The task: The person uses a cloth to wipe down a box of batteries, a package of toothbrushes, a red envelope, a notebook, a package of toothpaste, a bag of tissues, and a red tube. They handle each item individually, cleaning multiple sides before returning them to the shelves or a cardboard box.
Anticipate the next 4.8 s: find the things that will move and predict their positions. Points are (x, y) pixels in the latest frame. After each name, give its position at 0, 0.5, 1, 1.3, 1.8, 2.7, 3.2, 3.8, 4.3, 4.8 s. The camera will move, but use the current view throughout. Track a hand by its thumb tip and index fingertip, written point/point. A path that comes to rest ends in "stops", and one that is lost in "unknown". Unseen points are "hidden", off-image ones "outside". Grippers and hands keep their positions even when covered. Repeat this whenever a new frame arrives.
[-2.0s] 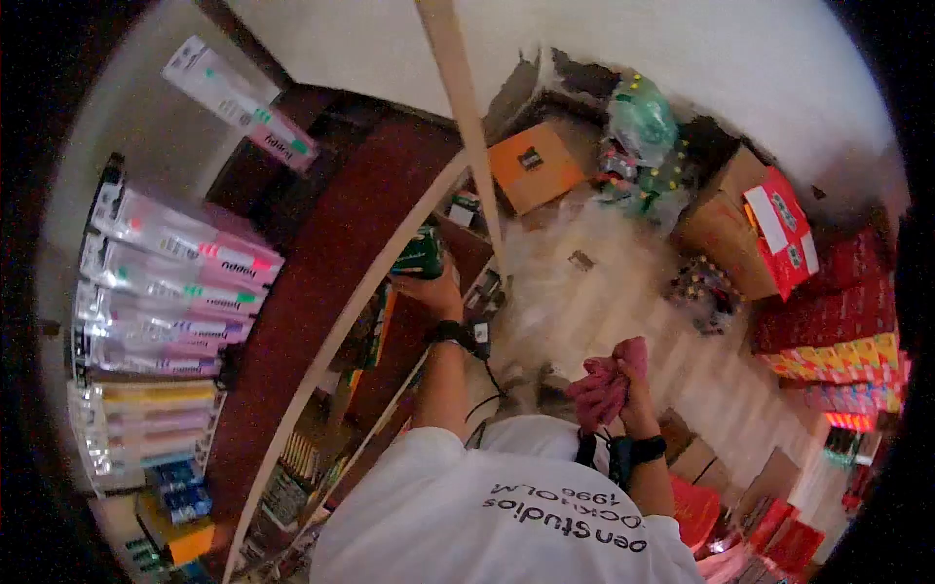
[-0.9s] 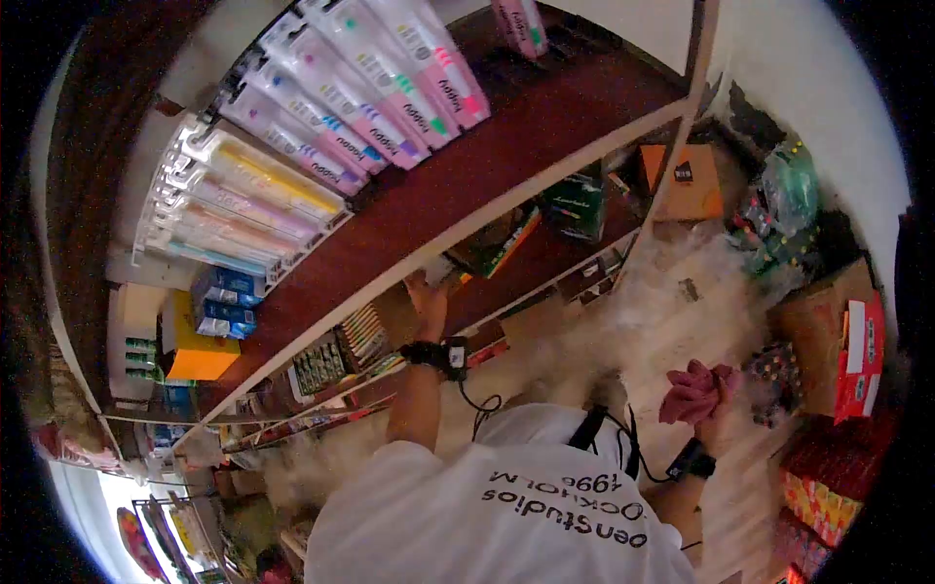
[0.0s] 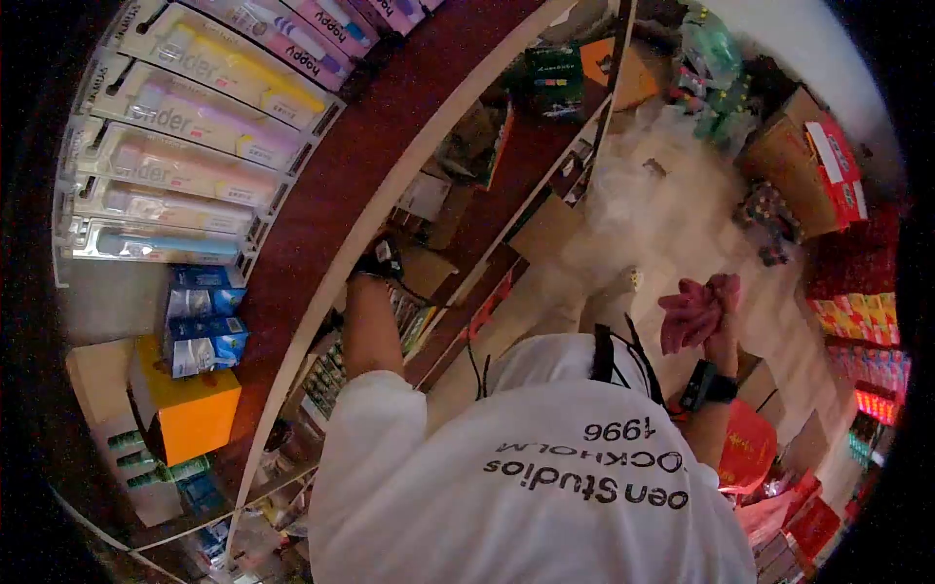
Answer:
pink cloth: (694, 311) (707, 309) (697, 311) (689, 283) (677, 242) (493, 201) (503, 246) (558, 228) (527, 218) (480, 267)
green and orange battery pack with white back: (424, 196) (424, 196) (424, 196) (427, 199) (413, 230) (495, 265) (501, 213) (499, 223) (473, 238) (436, 211)
left hand: (377, 218)/(368, 206) (378, 210)/(369, 197) (398, 218)/(390, 203) (409, 207)/(393, 190) (399, 244)/(389, 229) (490, 280)/(466, 231) (495, 267)/(470, 224) (485, 247)/(456, 194) (439, 239)/(480, 210) (392, 228)/(457, 191)
right hand: (728, 275)/(715, 283) (738, 279)/(714, 275) (732, 284)/(706, 283) (717, 255)/(709, 244) (707, 215)/(689, 200) (496, 231)/(478, 189) (514, 258)/(494, 221) (551, 186)/(533, 162) (511, 226)/(495, 184) (484, 272)/(466, 224)

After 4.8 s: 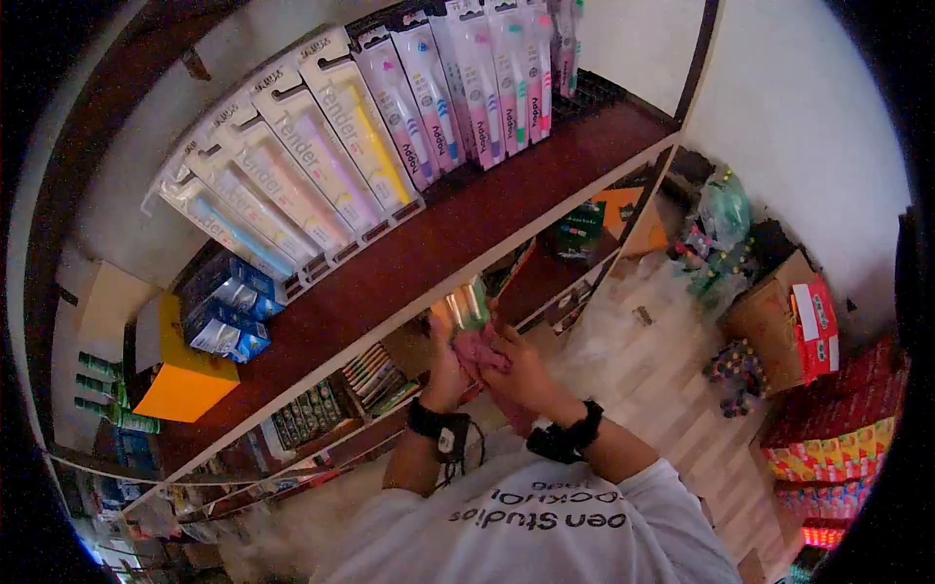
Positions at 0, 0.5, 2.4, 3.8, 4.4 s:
pink cloth: (485, 361) (497, 308) (666, 414) (648, 414) (657, 405)
green and orange battery pack with white back: (465, 311) (492, 358) (444, 284) stops
left hand: (430, 312)/(482, 301) (473, 337)/(497, 322) (371, 244)/(395, 247) (361, 281)/(368, 272) (366, 278)/(372, 269)
right hand: (486, 365)/(485, 328) (495, 326)/(498, 294) (685, 395)/(678, 387) (671, 393)/(667, 386) (682, 384)/(675, 380)

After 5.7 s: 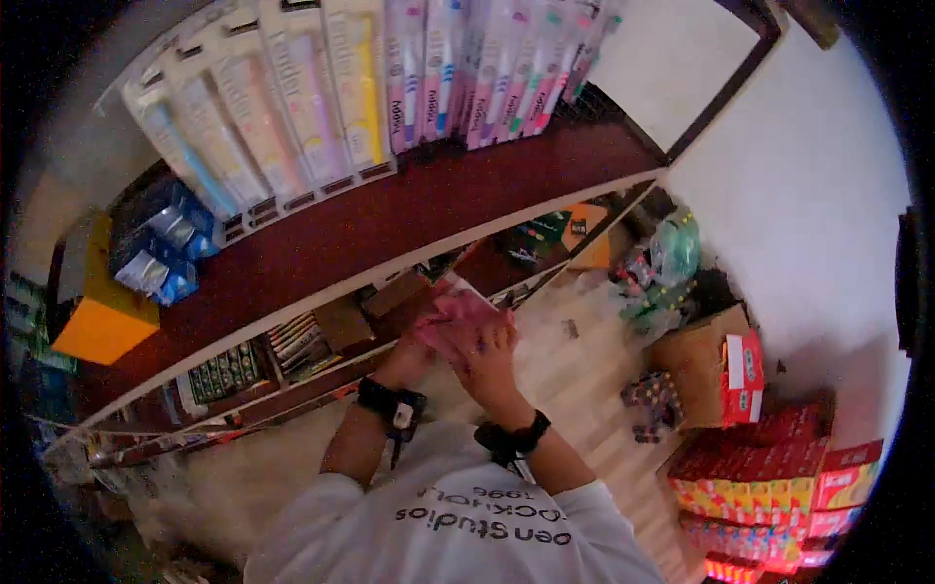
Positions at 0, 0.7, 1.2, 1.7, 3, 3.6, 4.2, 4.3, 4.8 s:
pink cloth: (460, 321) (549, 369) (556, 370) (565, 371) (450, 348) (468, 333) (453, 352) (436, 347) (454, 327)
red and gold battery pack: (465, 289) hidden hidden (508, 323) (441, 320) (425, 306) (434, 319) (432, 315) (432, 326)
left hand: (443, 316)/(451, 300) (548, 316)/(568, 296) (564, 348)/(582, 328) (506, 329)/(519, 295) (432, 361)/(444, 349) (433, 333)/(438, 324) (430, 320)/(438, 310) (417, 322)/(438, 311) (424, 324)/(449, 312)
right hand: (459, 344)/(469, 309) (555, 351)/(553, 330) (575, 363)/(577, 338) (590, 352)/(586, 330) (453, 360)/(465, 328) (464, 348)/(471, 320) (450, 353)/(451, 319) (436, 365)/(437, 330) (446, 353)/(440, 317)

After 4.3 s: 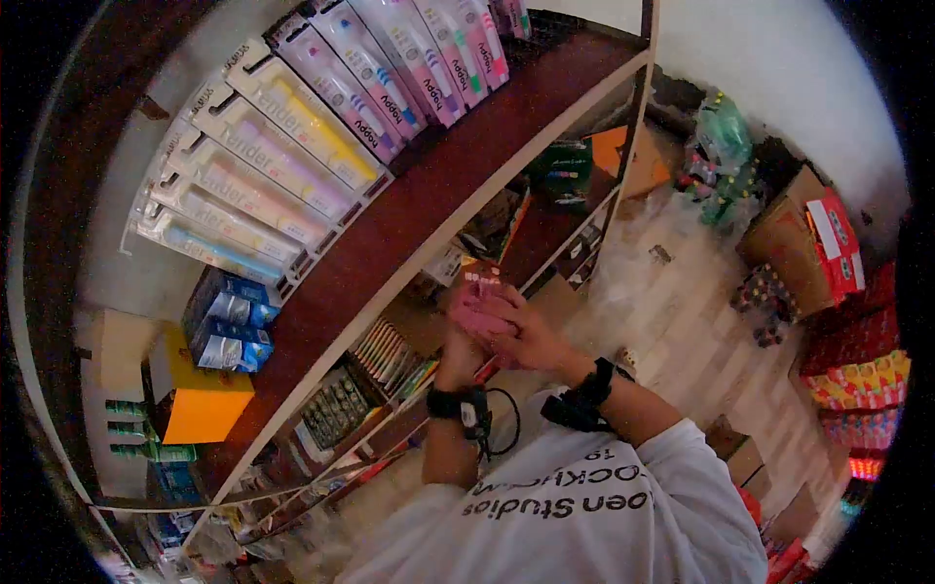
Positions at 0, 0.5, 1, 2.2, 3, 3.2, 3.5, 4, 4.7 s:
pink cloth: (484, 312) (500, 288) (519, 352) (527, 281) (495, 296) (499, 294) (564, 299) (670, 371) (757, 325)
red and gold battery pack: (479, 285) (479, 294) (474, 288) (486, 300) (468, 277) (472, 276) (438, 300) hidden hidden
left hand: (466, 296)/(486, 280) (468, 295)/(493, 275) (462, 291)/(483, 271) (469, 295)/(496, 278) (447, 296)/(465, 276) (449, 293)/(470, 273) (412, 298)/(425, 282) (404, 267)/(421, 259) (552, 224)/(541, 211)
right hand: (491, 329)/(478, 295) (503, 315)/(482, 283) (506, 317)/(491, 285) (527, 263)/(526, 238) (494, 334)/(472, 315) (498, 334)/(477, 321) (569, 270)/(563, 264) (683, 351)/(683, 339) (778, 322)/(776, 320)

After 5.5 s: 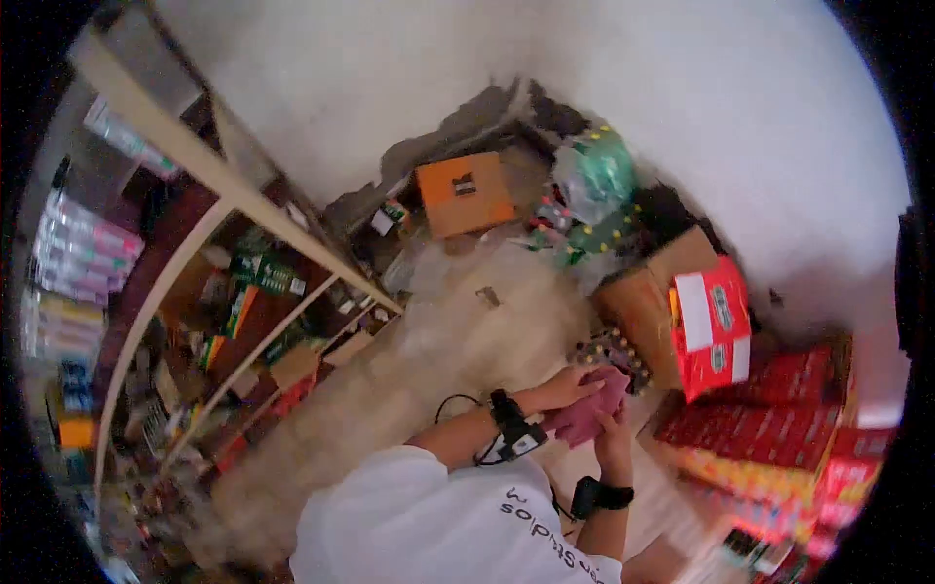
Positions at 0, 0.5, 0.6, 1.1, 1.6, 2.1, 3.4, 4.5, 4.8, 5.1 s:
pink cloth: (587, 406) (539, 374) (523, 391) (497, 494) (402, 529) (311, 529) (236, 577) (177, 565) (165, 557) (157, 548)
left hand: (603, 380)/(606, 361) (517, 338)/(511, 328) (495, 362)/(490, 357) (454, 508)/(458, 500) (378, 543)/(374, 531) (298, 535)/(293, 521) outside/(233, 581) (181, 570)/(181, 562) (158, 559)/(158, 551) (157, 547)/(157, 539)
right hand: (598, 408)/(607, 380) (569, 366)/(564, 354) (553, 374)/(545, 368) (507, 465)/(501, 461) (399, 500)/(398, 495) (300, 509)/(302, 504) (224, 564)/(222, 556) (159, 553)/(161, 552) (161, 544)/(161, 540) (153, 545)/(151, 540)

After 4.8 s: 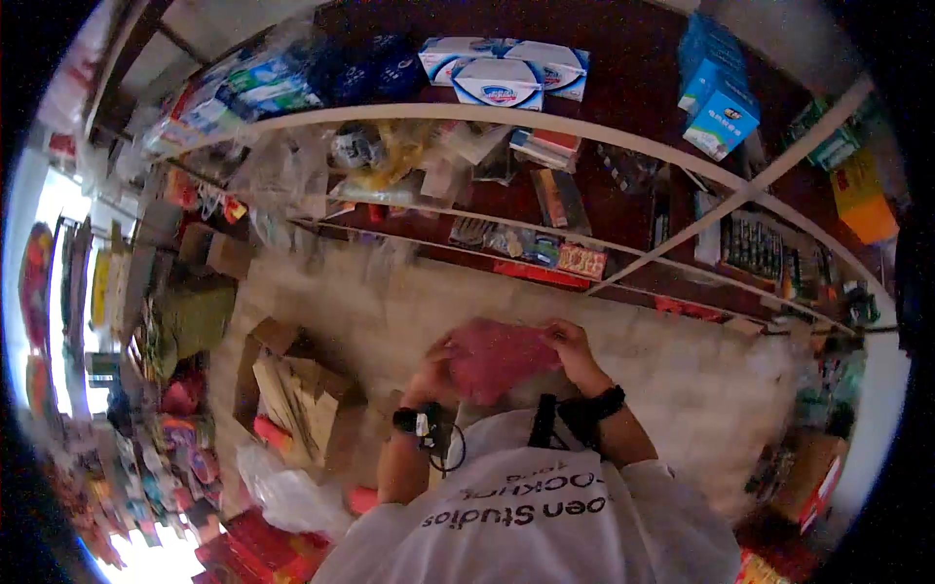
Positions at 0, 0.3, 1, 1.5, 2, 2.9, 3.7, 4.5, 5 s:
pink cloth: (500, 356) (517, 332) (553, 317) (486, 300) (489, 367) (485, 350) (484, 340) (523, 311) (508, 385)
clear bag of blue and green toothbrushes: (542, 248) (542, 248) (542, 248) (542, 248) (542, 248) (537, 243) (542, 253) (529, 288) (518, 287)
left hand: (456, 343)/(469, 326) (483, 319)/(493, 303) (545, 291)/(559, 290) (493, 273)/(500, 280) (522, 248)/(523, 246) (525, 243)/(525, 233) (540, 236)/(542, 241) (509, 298)/(515, 298) (506, 288)/(512, 280)
right hand: (543, 333)/(541, 323) (565, 333)/(566, 318) (588, 336)/(600, 332) (495, 304)/(501, 302) (507, 385)/(503, 374) (503, 366)/(495, 358) (497, 353)/(499, 353) (506, 298)/(525, 297) (503, 380)/(519, 389)

